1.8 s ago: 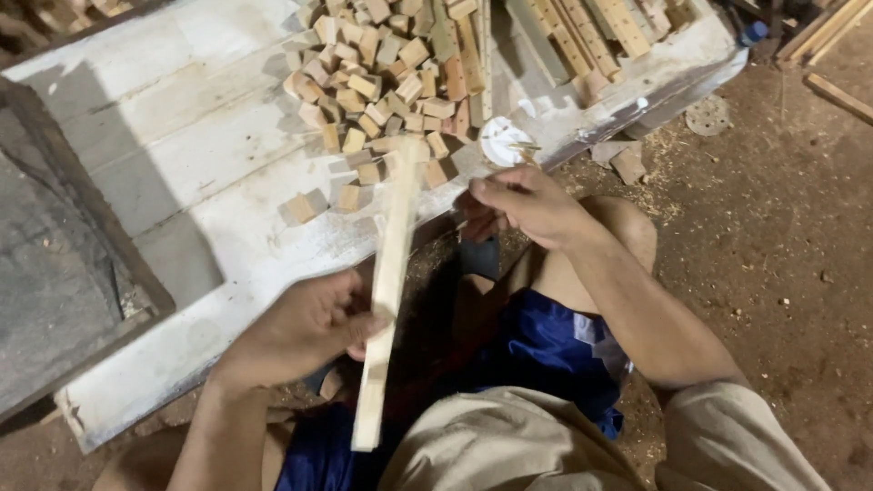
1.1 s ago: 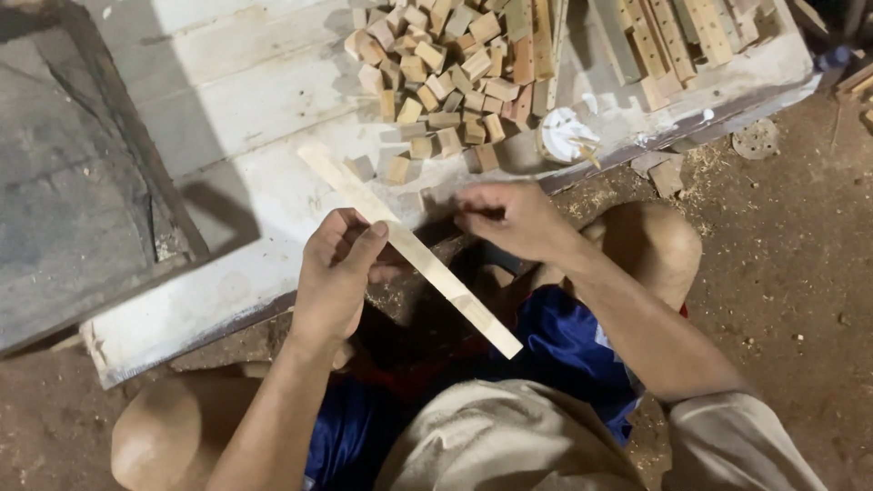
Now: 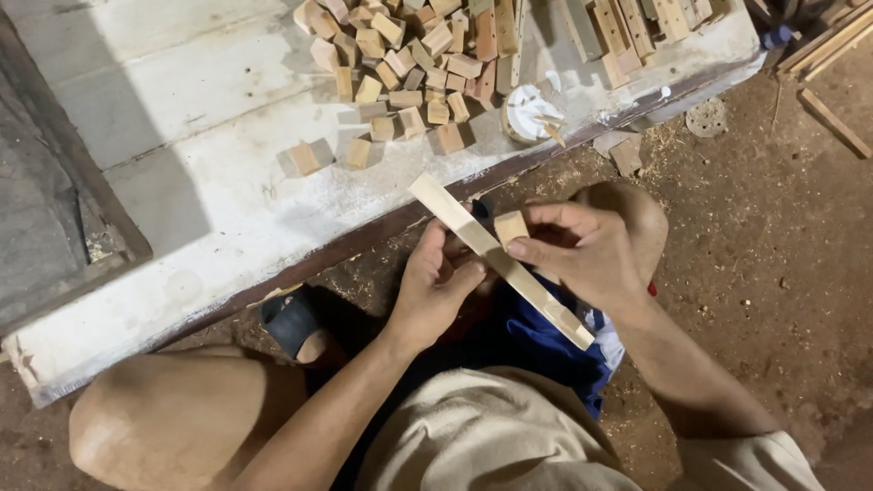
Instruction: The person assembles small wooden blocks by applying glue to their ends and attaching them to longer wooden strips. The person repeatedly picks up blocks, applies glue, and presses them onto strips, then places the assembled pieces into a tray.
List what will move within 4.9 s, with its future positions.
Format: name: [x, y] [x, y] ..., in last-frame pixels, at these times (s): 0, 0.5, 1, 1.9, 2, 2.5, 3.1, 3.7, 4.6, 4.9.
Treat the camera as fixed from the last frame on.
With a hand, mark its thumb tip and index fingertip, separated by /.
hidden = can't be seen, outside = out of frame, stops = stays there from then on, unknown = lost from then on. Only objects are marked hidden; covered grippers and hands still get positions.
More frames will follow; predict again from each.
long pale wooden strip: [502, 261] [499, 266] [492, 267] [485, 268] [485, 268] [484, 269] [483, 270] [482, 271] [487, 270] [489, 270]
small wooden block: [511, 228] [472, 248] [460, 250] [455, 248] [455, 248] [453, 247] [452, 248] [455, 252] [448, 239] [456, 237]
left hand: [485, 266]/[475, 214] [495, 264]/[473, 217] [483, 260]/[464, 218] [481, 262]/[459, 220] [480, 262]/[460, 221] [473, 258]/[456, 222] [476, 263]/[454, 219] [470, 266]/[453, 225] [456, 249]/[446, 211] [444, 241]/[440, 201]
right hand: [513, 256]/[524, 226] [489, 251]/[494, 248] [476, 253]/[489, 252] [480, 252]/[487, 263] [479, 251]/[487, 263] [474, 250]/[485, 261] [470, 253]/[476, 255] [467, 262]/[482, 268] [456, 257]/[449, 241] [459, 259]/[451, 241]

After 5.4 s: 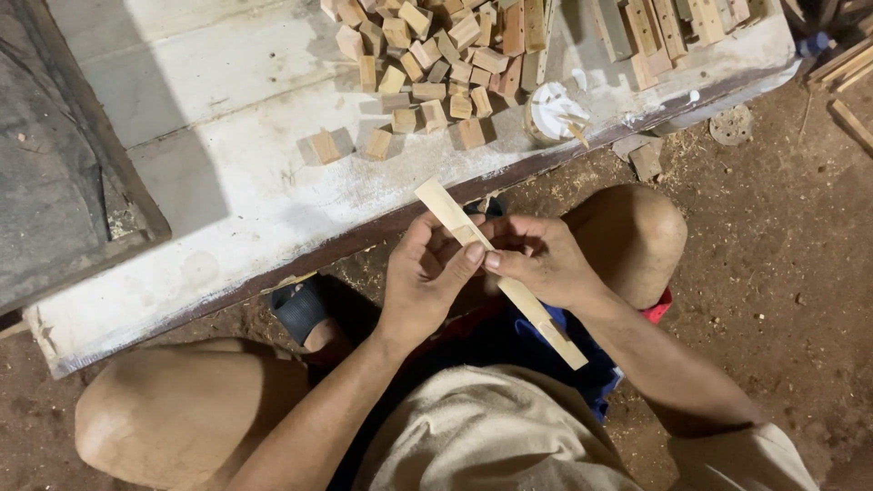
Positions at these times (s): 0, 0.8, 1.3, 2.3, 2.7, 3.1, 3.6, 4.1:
long pale wooden strip: [501, 273] [431, 238] [190, 248] outside outside outside outside hidden
small wooden block: [469, 237] [428, 166] [151, 117] outside outside outside outside hidden
left hand: [478, 248]/[466, 207] [433, 248]/[431, 221] [184, 219]/[203, 194] outside outside outside outside [270, 144]/[252, 120]
right hand: [474, 262]/[470, 239] [426, 180]/[440, 191] [245, 202]/[267, 216] outside outside outside outside [325, 140]/[322, 136]

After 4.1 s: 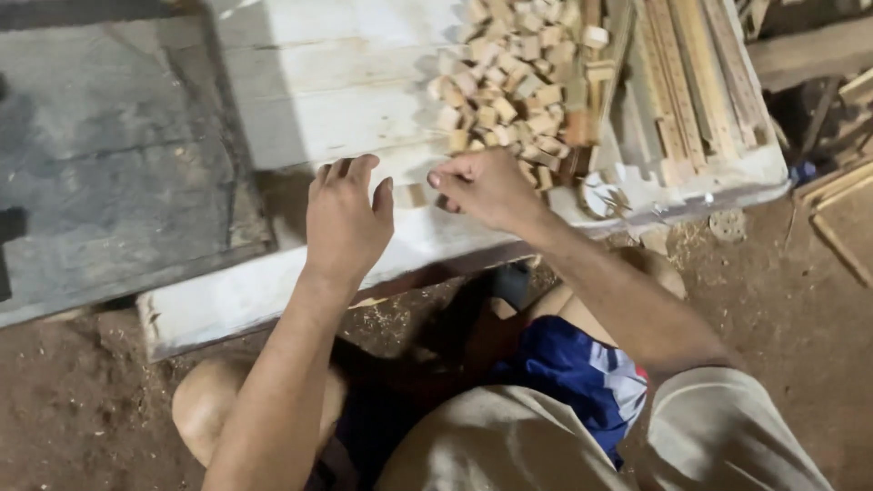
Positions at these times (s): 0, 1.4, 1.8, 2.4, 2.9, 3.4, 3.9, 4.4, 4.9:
small wooden block: hidden hidden hidden hidden [561, 20] [579, 11] [605, 16] [601, 29] [578, 28]
left hand: [385, 183]/[375, 163] [508, 110]/[506, 85] [536, 30]/outside [525, 67]/[518, 48] [558, 36]/[562, 1] [575, 26]/outside [527, 36]/[533, 26] [540, 56]/[546, 26] [562, 26]/outside
right hand: [436, 186]/[429, 182] [577, 72]/[576, 60] [571, 65]/[568, 49] [601, 47]/[597, 34] [607, 30]/[600, 23] [585, 25]/[581, 33] [610, 23]/[603, 37] [609, 33]/[602, 48] [584, 40]/[575, 56]

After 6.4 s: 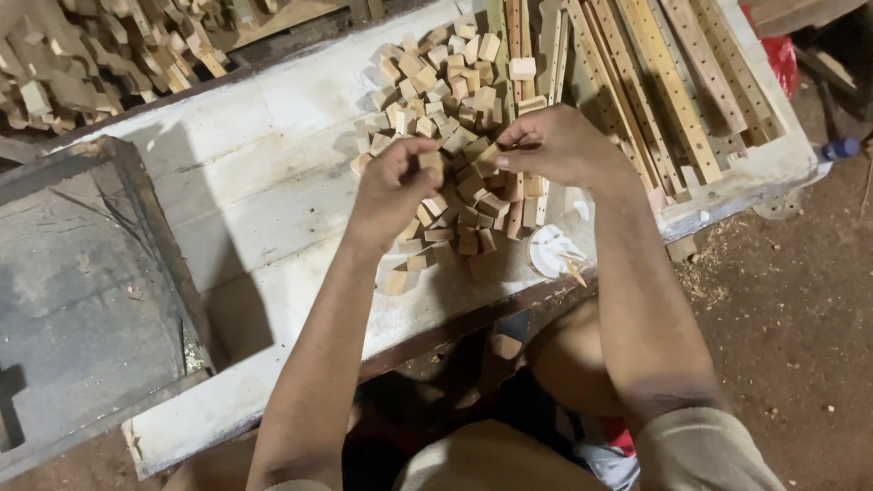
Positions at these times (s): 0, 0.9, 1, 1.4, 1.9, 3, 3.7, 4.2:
small wooden block: [487, 161] [462, 227] [454, 250] hidden hidden [479, 279] stops
small wooden block: [430, 165] [441, 227] [434, 251] [462, 279] [497, 314] [500, 302] [506, 305] [511, 308]
thin glue applicator stick: [576, 273] [576, 273] [576, 273] [576, 273] [576, 273] [557, 251] [572, 272] [530, 303]
left hand: [433, 174]/[437, 145] [454, 242]/[449, 206] [447, 267]/[436, 232] [438, 332]/[439, 306] [504, 334]/[495, 294] [505, 320]/[492, 292] [504, 322]/[503, 296] [512, 327]/[505, 291]
right hand: [500, 169]/[502, 158] [466, 244]/[460, 223] [460, 275]/[443, 248] [476, 316]/[444, 304] [589, 291]/[588, 276] [574, 270]/[571, 267] [588, 285]/[580, 278] [553, 320]/[544, 324]

